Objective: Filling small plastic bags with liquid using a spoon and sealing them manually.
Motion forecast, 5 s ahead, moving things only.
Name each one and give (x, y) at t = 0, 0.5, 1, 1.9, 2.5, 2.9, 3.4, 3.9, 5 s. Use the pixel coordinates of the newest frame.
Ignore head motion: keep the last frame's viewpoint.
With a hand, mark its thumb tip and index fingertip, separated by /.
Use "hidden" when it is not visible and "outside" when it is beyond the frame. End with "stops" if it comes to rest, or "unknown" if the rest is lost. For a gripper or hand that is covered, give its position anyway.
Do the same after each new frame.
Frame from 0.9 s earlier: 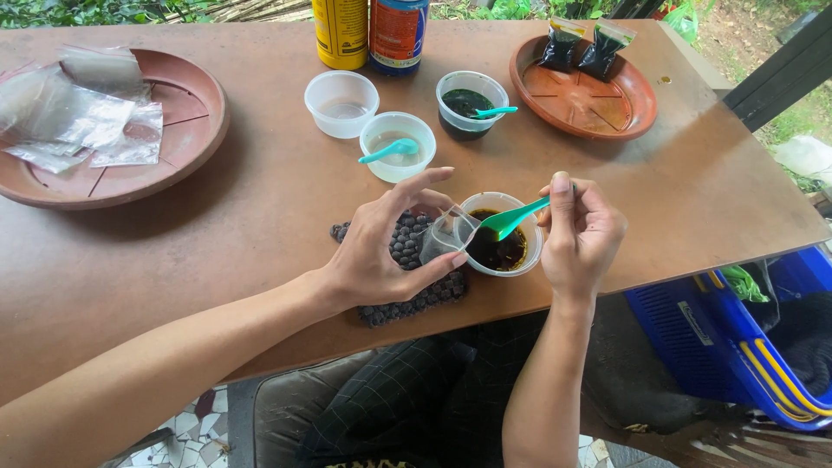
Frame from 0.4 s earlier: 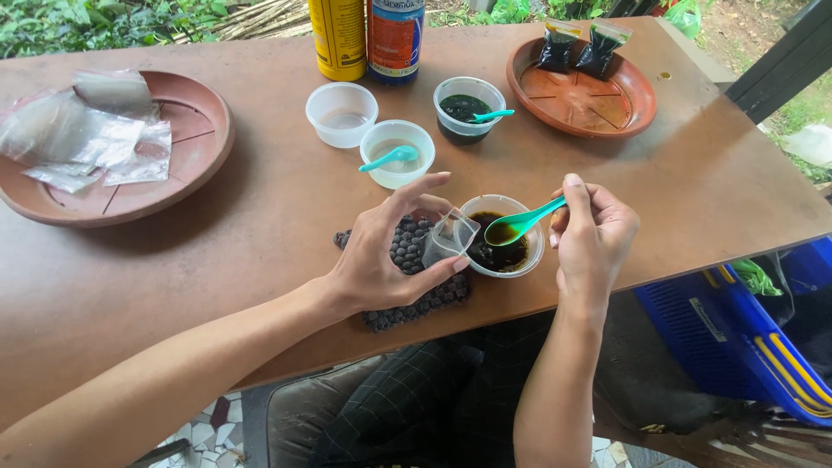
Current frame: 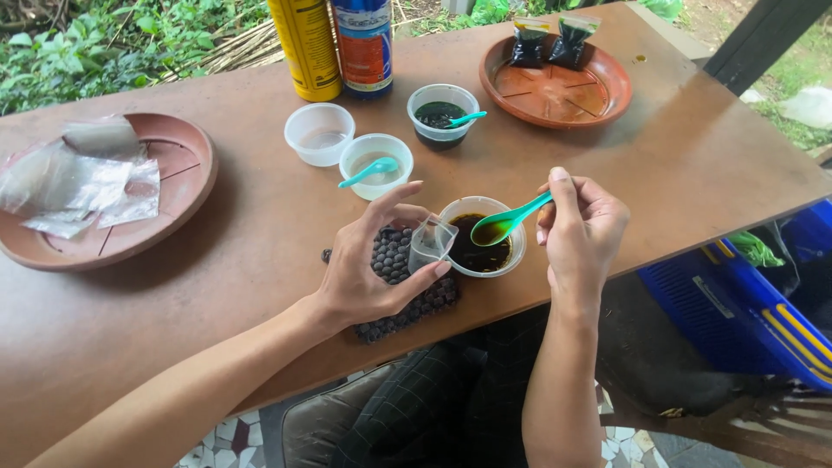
green plastic soup spoon: (512, 217) (520, 217) (505, 207) (495, 189) (504, 205) (489, 210) stops
left hand: (445, 266)/(419, 178) (448, 266)/(421, 180) (447, 265)/(421, 180) (442, 257)/(417, 175) (436, 248)/(408, 171) (437, 253)/(408, 174) (434, 254)/(403, 171) (438, 258)/(412, 179) (440, 260)/(429, 207)
right hand: (556, 171)/(539, 191) (569, 173)/(549, 192) (558, 159)/(534, 182) (552, 146)/(526, 162) (554, 159)/(532, 179) (531, 165)/(513, 184) (541, 167)/(522, 184) (539, 167)/(521, 184) (531, 168)/(516, 188)

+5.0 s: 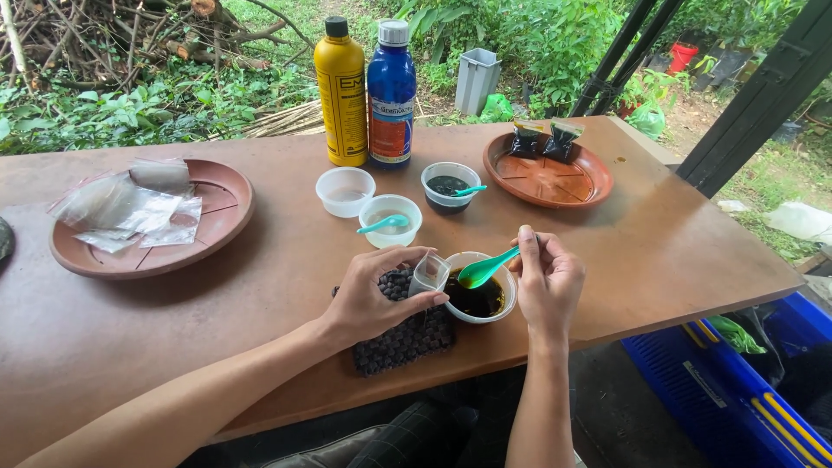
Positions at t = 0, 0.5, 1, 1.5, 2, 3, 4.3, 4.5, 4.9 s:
green plastic soup spoon: (490, 266) (490, 268) (491, 269) (490, 271) (506, 267) (464, 249) (497, 271) stops
right hand: (525, 229)/(511, 245) (518, 231)/(507, 249) (525, 232)/(512, 248) (520, 232)/(507, 250) (544, 232)/(531, 246) (496, 228)/(486, 237) (526, 233)/(514, 249) stops

